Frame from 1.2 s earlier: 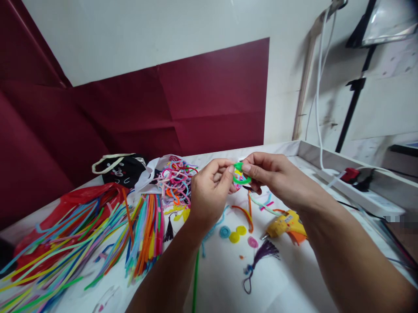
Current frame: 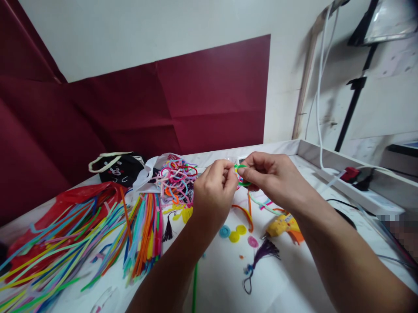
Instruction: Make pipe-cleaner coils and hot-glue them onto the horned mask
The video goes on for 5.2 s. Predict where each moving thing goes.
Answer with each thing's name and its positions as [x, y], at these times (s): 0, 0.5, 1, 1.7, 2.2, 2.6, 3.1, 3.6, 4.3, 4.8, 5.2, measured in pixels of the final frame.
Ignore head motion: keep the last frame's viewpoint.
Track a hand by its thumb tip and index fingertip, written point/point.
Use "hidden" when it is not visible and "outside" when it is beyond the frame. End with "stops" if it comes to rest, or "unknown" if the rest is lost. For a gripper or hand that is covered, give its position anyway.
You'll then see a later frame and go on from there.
green pipe-cleaner coil: [240, 171] [237, 167] [239, 160] [237, 160] [237, 160] [237, 165] [239, 165] [243, 160] [245, 161] [245, 165] [238, 163]
left hand: [230, 171]/[235, 172] [228, 163]/[227, 161] [242, 168]/[234, 162] [236, 166]/[234, 178] [238, 171]/[239, 176] [236, 174]/[234, 184] [239, 173]/[235, 183] [239, 172]/[238, 177] [240, 170]/[240, 179] [241, 171]/[237, 174] [238, 170]/[227, 170]
right hand: [239, 173]/[244, 178] [232, 170]/[238, 170] [243, 163]/[245, 159] [245, 166]/[246, 171] [242, 165]/[246, 171] [241, 178]/[234, 172] [245, 177]/[238, 176] [246, 173]/[253, 183] [244, 175]/[252, 182] [243, 183]/[253, 186] [242, 176]/[245, 177]

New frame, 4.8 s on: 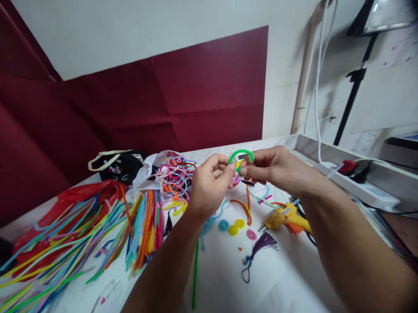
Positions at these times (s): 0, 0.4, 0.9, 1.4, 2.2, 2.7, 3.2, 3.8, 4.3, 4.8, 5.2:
green pipe-cleaner coil: [241, 158] [234, 156] [223, 155] [226, 158] [226, 156] [227, 157] [227, 160] [225, 156] [226, 160] [227, 158] [227, 156]
left hand: [237, 164]/[234, 168] [234, 164]/[224, 163] [229, 159]/[219, 159] [228, 163]/[222, 161] [230, 156]/[223, 158] [226, 159]/[223, 164] [229, 163]/[227, 167] [226, 156]/[224, 161] [230, 164]/[226, 170] [226, 158]/[223, 167] [226, 156]/[224, 164]
right hand: [239, 176]/[249, 179] [238, 169]/[242, 171] [231, 156]/[236, 157] [236, 163]/[232, 161] [233, 157]/[236, 157] [232, 160]/[232, 153] [240, 164]/[236, 168] [230, 156]/[232, 155] [237, 164]/[231, 167] [238, 160]/[235, 162] [232, 156]/[234, 155]

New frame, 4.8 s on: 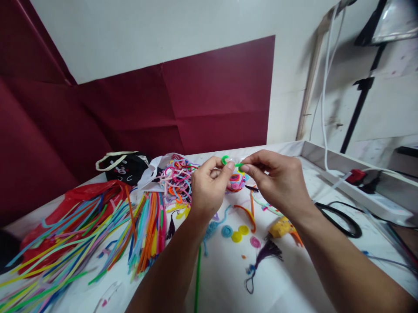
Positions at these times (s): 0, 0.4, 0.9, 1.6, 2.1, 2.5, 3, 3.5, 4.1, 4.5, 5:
right hand: [245, 166]/[242, 168] [240, 163]/[241, 161] [243, 171]/[241, 173] [239, 163]/[240, 162] [239, 169]/[237, 167] [242, 173]/[240, 175] [239, 165]/[240, 168] [236, 162]/[240, 163] [238, 164]/[239, 164] [236, 168]/[236, 168] [247, 176]/[244, 180]

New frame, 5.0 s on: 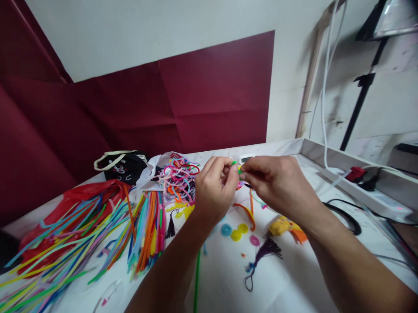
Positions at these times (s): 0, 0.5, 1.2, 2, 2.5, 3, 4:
left hand: [234, 167]/[236, 170] [231, 171]/[237, 165] [229, 167]/[236, 165] [228, 167]/[236, 162] [232, 169]/[237, 166] [229, 166]/[234, 165] [237, 164]/[232, 160]
right hand: [246, 175]/[243, 179] [253, 175]/[246, 179] [241, 166]/[241, 170] [242, 168]/[237, 162] [245, 168]/[242, 171] [238, 166]/[236, 166] [234, 175]/[242, 170]

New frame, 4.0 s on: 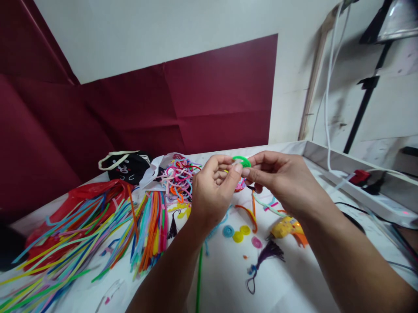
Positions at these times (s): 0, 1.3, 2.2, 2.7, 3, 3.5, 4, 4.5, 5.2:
green pipe-cleaner coil: [242, 163] [236, 170] [238, 165] [241, 161] [238, 162] [237, 168] [238, 166] [236, 162] [238, 167]
left hand: [240, 166]/[236, 162] [234, 172]/[236, 180] [233, 166]/[233, 175] [236, 164]/[238, 170] [233, 167]/[235, 175] [231, 168]/[232, 178] [234, 169]/[234, 179] [233, 167]/[233, 176] [234, 172]/[235, 181]
right hand: [238, 176]/[246, 172] [235, 173]/[243, 176] [239, 165]/[241, 174] [241, 165]/[243, 173] [239, 163]/[242, 170] [239, 171]/[239, 174] [240, 169]/[243, 175] [236, 165]/[239, 167] [240, 169]/[245, 177]

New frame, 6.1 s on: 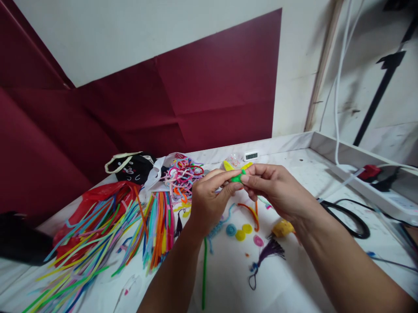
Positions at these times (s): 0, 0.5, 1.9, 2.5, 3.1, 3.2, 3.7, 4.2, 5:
green pipe-cleaner coil: [238, 177] [238, 172] [244, 185] [246, 190] [246, 189] [246, 190] [243, 175] [250, 195] [248, 188]
left hand: [242, 183]/[243, 174] [236, 177]/[238, 191] [242, 187]/[236, 201] [244, 189]/[235, 203] [245, 187]/[242, 198] [245, 188]/[243, 199] [233, 171]/[235, 180] [253, 191]/[250, 204] [251, 189]/[250, 192]
right hand: [238, 179]/[247, 186] [237, 175]/[243, 179] [250, 185]/[253, 195] [249, 191]/[250, 201] [249, 190]/[253, 199] [248, 191]/[251, 200] [245, 178]/[248, 185] [259, 196]/[245, 194] [257, 191]/[250, 190]

